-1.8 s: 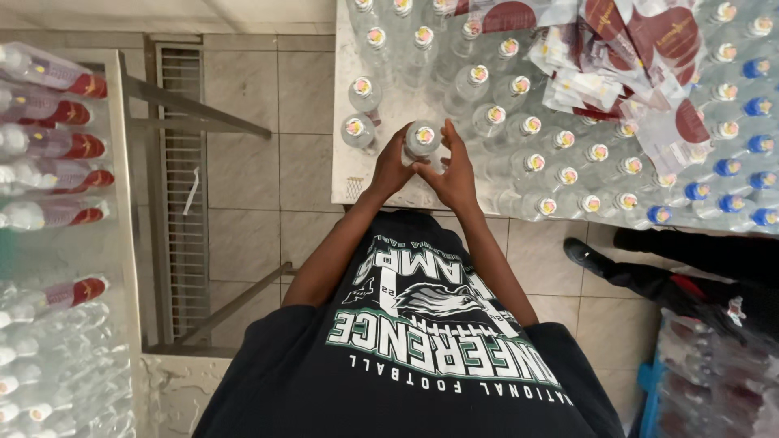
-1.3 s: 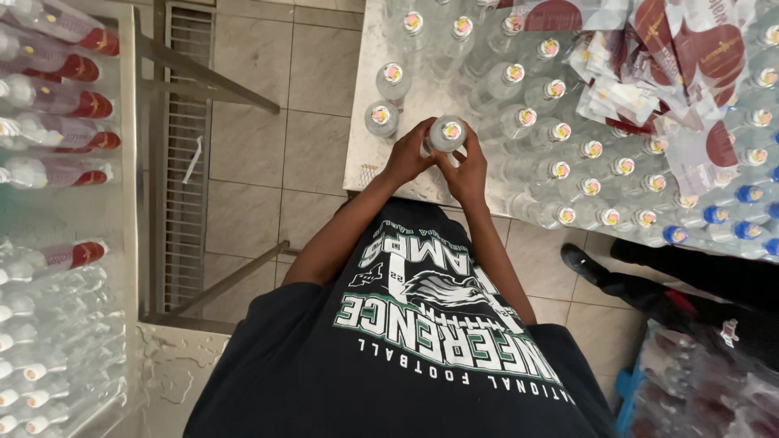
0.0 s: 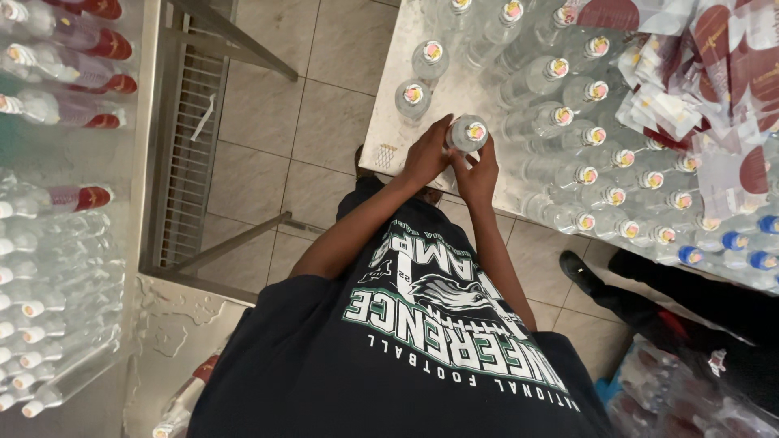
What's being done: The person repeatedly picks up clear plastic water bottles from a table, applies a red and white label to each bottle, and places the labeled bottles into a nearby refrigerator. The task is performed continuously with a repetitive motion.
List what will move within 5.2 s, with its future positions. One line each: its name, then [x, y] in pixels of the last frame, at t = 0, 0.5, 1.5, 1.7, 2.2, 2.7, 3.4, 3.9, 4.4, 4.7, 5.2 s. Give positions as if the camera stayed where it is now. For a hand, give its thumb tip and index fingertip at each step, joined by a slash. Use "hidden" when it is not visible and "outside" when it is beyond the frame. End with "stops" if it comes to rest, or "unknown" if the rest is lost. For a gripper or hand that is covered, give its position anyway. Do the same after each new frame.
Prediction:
clear water bottle with white cap: [467, 135] [453, 100] [403, 115] stops
clear water bottle with white cap: [413, 99] [411, 98] [376, 89] stops
clear water bottle with white cap: [430, 60] [430, 60] [408, 71] stops
clear water bottle with white cap: [549, 120] [549, 120] [549, 120] [549, 120] [549, 120] [549, 120] [549, 120] [500, 143] [491, 141] stops
red and white sleeve label: hidden hidden hidden hidden hidden [708, 89] [609, 195] [562, 191] [546, 176] [533, 178] [528, 198]
left hand: [460, 155]/[451, 117] [427, 126]/[399, 57] [375, 118]/[388, 46] [365, 122]/[360, 67] [429, 184]/[422, 160] [550, 156]/[548, 119] [528, 139]/[524, 101] [495, 162]/[501, 117] [474, 148]/[484, 118] [496, 157]/[489, 148] [486, 166]/[481, 161]
right hand: [445, 149]/[482, 123] [427, 117]/[464, 82] [395, 133]/[435, 96] [494, 132]/[513, 106] [688, 41]/[686, 46] [722, 104]/[720, 89] [637, 234]/[651, 237] [588, 228]/[588, 228] [576, 212]/[576, 214] [555, 212]/[552, 214] [582, 231]/[568, 233]

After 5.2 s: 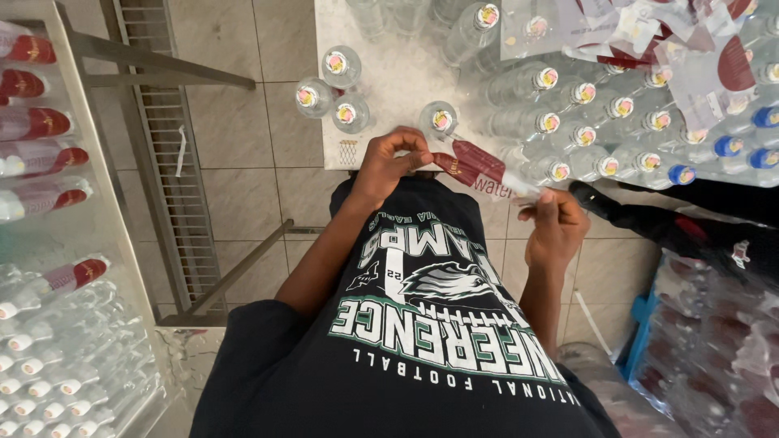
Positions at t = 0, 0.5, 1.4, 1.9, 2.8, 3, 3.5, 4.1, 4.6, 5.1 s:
clear water bottle with white cap: [438, 119] [438, 119] [432, 125] [379, 90] stops
clear water bottle with white cap: [473, 30] [473, 30] [473, 30] [473, 30] [452, 120] stops
red and white sleeve label: [484, 172] [453, 130] [417, 125] hidden hidden hidden hidden hidden hidden hidden
red and white sleeve label: hidden hidden hidden hidden [513, 81] [516, 113] [500, 137] [518, 156] [498, 157] [460, 126]
left hand: [431, 152]/[426, 147] [420, 124]/[418, 126] [428, 141]/[423, 102] [422, 180]/[409, 164] [448, 142]/[434, 99] [451, 143]/[441, 98] [461, 122]/[444, 107] [461, 141]/[451, 137] [458, 132]/[455, 133] [430, 137]/[425, 116]
right hand: [548, 191]/[535, 196] [490, 131]/[489, 139] [415, 142]/[437, 114] [389, 115]/[400, 80] [555, 115]/[564, 112] [553, 145]/[559, 140] [558, 162]/[559, 157] [587, 160]/[591, 155] [560, 162]/[568, 156] [488, 134]/[492, 130]

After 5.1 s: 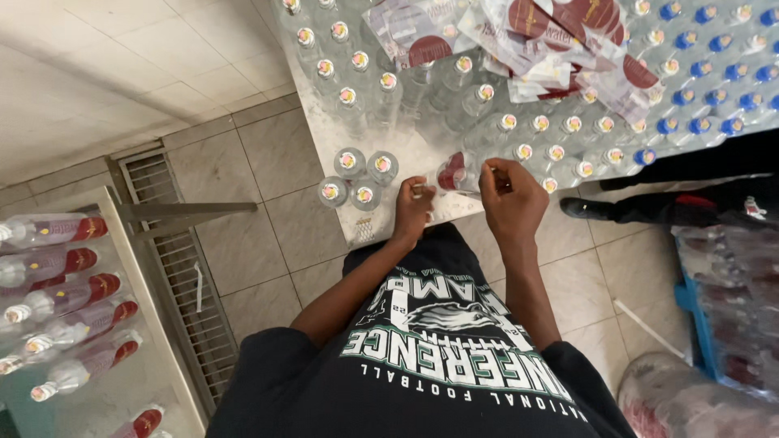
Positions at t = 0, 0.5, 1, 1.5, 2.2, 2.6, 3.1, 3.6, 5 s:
clear water bottle with white cap: [453, 175] [453, 175] [454, 184] [437, 151] [444, 148] stops
red and white sleeve label: [460, 174] [452, 173] [445, 187] hidden hidden hidden hidden hidden hidden
red and white sleeve label: hidden hidden hidden hidden [539, 133] [516, 156] [508, 179] [494, 177] [529, 191]
left hand: [437, 192]/[426, 179] [463, 193]/[445, 153] [453, 201]/[439, 170] [442, 171]/[421, 148] [498, 189]/[473, 157] [491, 161]/[478, 150] [450, 173]/[451, 157] [450, 178]/[442, 173] [480, 181]/[477, 177]
right hand: [486, 169]/[489, 166] [489, 176]/[496, 159] [476, 194]/[489, 164] [532, 125]/[540, 103] [589, 101]/[593, 99] [561, 152]/[584, 140] [560, 158]/[562, 170] [565, 162]/[557, 140] [583, 185]/[585, 166]

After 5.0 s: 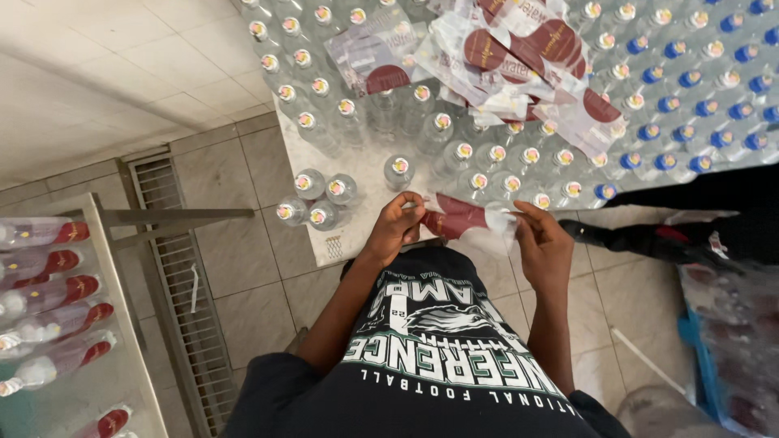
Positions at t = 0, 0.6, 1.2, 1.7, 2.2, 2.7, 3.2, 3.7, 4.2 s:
clear water bottle with white cap: [497, 219] [497, 219] [497, 219] [503, 217] [497, 221] [498, 217] [411, 237] [378, 220] [374, 217]
red and white sleeve label: [469, 223] [530, 249] [508, 217] [500, 215] [484, 219] [482, 217] hidden hidden hidden
left hand: [424, 209]/[423, 204] [486, 230]/[486, 227] [473, 223]/[471, 209] [497, 230]/[490, 197] [485, 232]/[480, 204] [481, 230]/[475, 204] [405, 241]/[396, 218] [382, 229]/[363, 210] [393, 239]/[387, 253]
right hand: [517, 221]/[520, 202] [579, 256]/[579, 246] [541, 209]/[541, 205] [545, 241]/[540, 211] [478, 237]/[502, 218] [476, 233]/[495, 222] [415, 247]/[419, 224] [384, 232]/[386, 209] [487, 164]/[492, 154]

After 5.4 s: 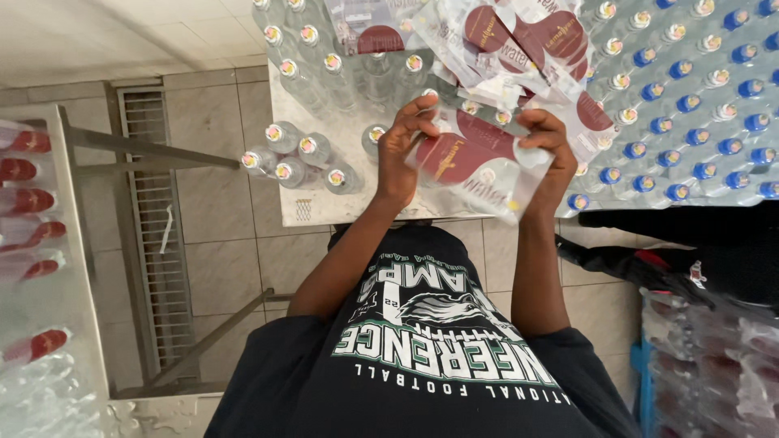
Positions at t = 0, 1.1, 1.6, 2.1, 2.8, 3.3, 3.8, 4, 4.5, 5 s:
clear water bottle with white cap: [439, 168] [439, 168] [439, 168] [439, 168] [436, 180] [418, 187] [424, 187] [427, 187] [410, 191] [373, 182]
red and white sleeve label: [477, 161] [421, 231] [427, 242] [456, 175] [442, 180] [420, 184] [411, 188] [413, 189] [398, 194] hidden
left hand: [438, 128]/[439, 124] [373, 217]/[372, 211] [390, 226]/[394, 222] [432, 182]/[436, 178] [434, 196]/[413, 162] [426, 204]/[409, 170] [420, 201]/[411, 173] [423, 203]/[413, 174] [404, 217]/[388, 192] [389, 225]/[373, 200]
right hand: [519, 140]/[526, 146] [469, 247]/[467, 245] [469, 257]/[464, 244] [483, 163]/[482, 158] [467, 173]/[464, 168] [431, 183]/[448, 157] [407, 209]/[440, 176] [412, 205]/[436, 179] [400, 205]/[420, 182] [391, 191]/[400, 163]

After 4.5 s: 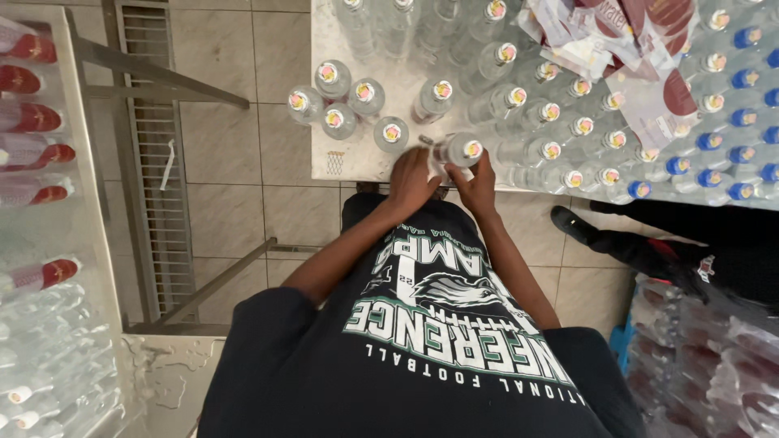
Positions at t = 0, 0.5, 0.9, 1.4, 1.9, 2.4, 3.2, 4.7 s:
clear water bottle with white cap: [461, 151] [422, 136] stops
red and white sleeve label: hidden hidden hidden [582, 47] [551, 148] [533, 172] [491, 96] [532, 88]
left hand: [443, 178]/[430, 149] [429, 185]/[413, 156] [450, 210]/[446, 183] [509, 114]/[508, 80] [522, 135]/[506, 107] [488, 162]/[475, 151] [436, 84]/[441, 92] [415, 48]/[409, 45]
right hand: [445, 165]/[469, 142] [440, 148]/[455, 118] [548, 20]/outside [572, 84]/[584, 79] [599, 155]/[600, 147] [587, 178]/[586, 176] [553, 100]/[562, 95] [569, 105]/[567, 103]

